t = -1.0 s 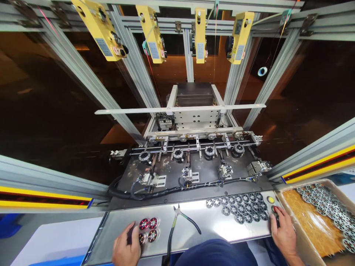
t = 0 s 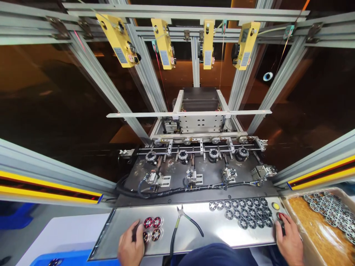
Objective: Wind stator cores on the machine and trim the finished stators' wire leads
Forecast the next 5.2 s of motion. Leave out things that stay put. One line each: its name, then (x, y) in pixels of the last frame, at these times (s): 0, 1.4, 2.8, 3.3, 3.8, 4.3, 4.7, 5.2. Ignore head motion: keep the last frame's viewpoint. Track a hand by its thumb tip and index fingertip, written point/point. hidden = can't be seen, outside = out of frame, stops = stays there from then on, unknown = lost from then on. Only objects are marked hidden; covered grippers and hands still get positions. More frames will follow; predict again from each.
left hand: (140, 227)/(140, 222) (140, 226)/(137, 220) (145, 165)/(145, 156) (150, 165)/(153, 156) (151, 164)/(152, 156) (169, 168)/(171, 158) (183, 164)/(183, 155) (181, 167)/(184, 156)

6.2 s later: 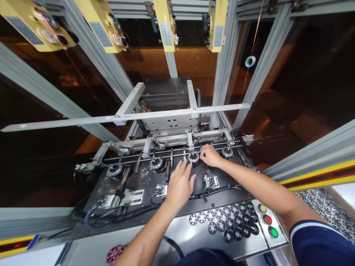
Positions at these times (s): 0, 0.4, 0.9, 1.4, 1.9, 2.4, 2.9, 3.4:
left hand: (193, 174)/(192, 164) (197, 174)/(195, 160) (197, 174)/(197, 158) (205, 165)/(204, 160) (224, 170)/(231, 155) stops
right hand: (197, 156)/(198, 153) (195, 147)/(198, 145) (193, 152)/(195, 152) (223, 155)/(225, 153) (229, 151)/(231, 149) (228, 145)/(230, 143) unknown

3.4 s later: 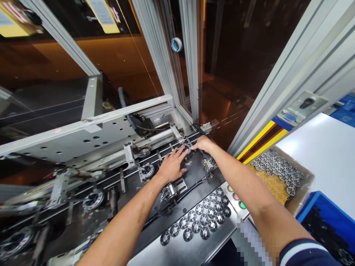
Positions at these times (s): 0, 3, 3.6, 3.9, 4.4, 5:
left hand: (184, 169)/(189, 150) outside outside outside outside outside
right hand: (191, 144)/(194, 144) (237, 228)/(249, 215) (242, 232)/(250, 223) outside outside outside

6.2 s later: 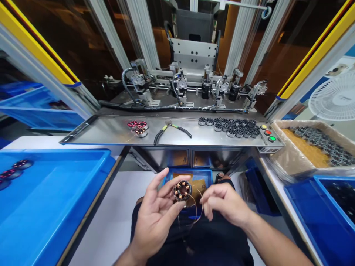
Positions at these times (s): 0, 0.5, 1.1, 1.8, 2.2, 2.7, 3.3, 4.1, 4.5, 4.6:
copper-wound stator with wire leads: (183, 191) (185, 198) (188, 193) (191, 200) (191, 200) (190, 199) (186, 197) (188, 202) stops
left hand: (181, 198)/(168, 170) (191, 205)/(174, 171) (191, 202)/(187, 183) (194, 205)/(193, 189) (193, 204)/(192, 189) (194, 205)/(193, 188) (192, 202)/(188, 186) (192, 208)/(195, 191) (195, 205)/(194, 189) (196, 207)/(195, 189)
right hand: (203, 208)/(200, 207) (197, 205)/(202, 213) (194, 206)/(202, 197) (198, 201)/(201, 197) (201, 195)/(203, 189) (203, 188)/(206, 196) (200, 206)/(202, 193) (203, 203)/(200, 198) (205, 210)/(200, 211) (206, 210)/(202, 203)

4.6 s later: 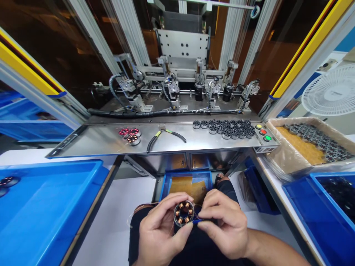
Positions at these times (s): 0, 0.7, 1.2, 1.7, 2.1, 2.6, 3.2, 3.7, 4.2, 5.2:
copper-wound stator with wire leads: (184, 214) (192, 215) (191, 208) (195, 200) (194, 197) (193, 214) (197, 204) (196, 208) (196, 208) (200, 209)
left hand: (191, 218)/(189, 200) (192, 231)/(197, 202) (198, 218)/(187, 202) (183, 203)/(195, 189) (180, 212)/(186, 200) (185, 206)/(199, 209) (198, 212)/(198, 197) (199, 218)/(190, 201) (193, 215)/(193, 199) (197, 213)/(203, 203)
right hand: (200, 223)/(196, 217) (202, 229)/(198, 227) (207, 208)/(201, 215) (209, 201)/(203, 205) (208, 193)/(204, 200) (208, 217)/(201, 218) (210, 206)/(205, 213) (205, 195)/(206, 210) (202, 197)/(204, 208) (216, 220)/(209, 207)

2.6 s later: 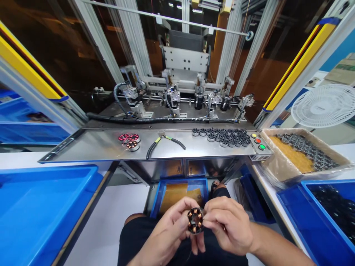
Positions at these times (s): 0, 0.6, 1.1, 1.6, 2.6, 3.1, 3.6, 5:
copper-wound stator with wire leads: (195, 220) (198, 211) (197, 214) (196, 215) (201, 215) (196, 223) (191, 220) (198, 215)
left hand: (186, 213)/(200, 216) (199, 219)/(198, 204) (199, 225)/(193, 207) (193, 223)/(196, 205) (199, 219)/(203, 210) (164, 216)/(186, 192) (164, 224)/(175, 191) (194, 228)/(192, 202)
right hand: (210, 222)/(203, 224) (211, 213)/(206, 219) (205, 202)/(206, 217) (202, 204)/(204, 215) (217, 226)/(211, 213) (207, 216)/(203, 222) (208, 212)/(203, 219) (207, 206)/(205, 211)

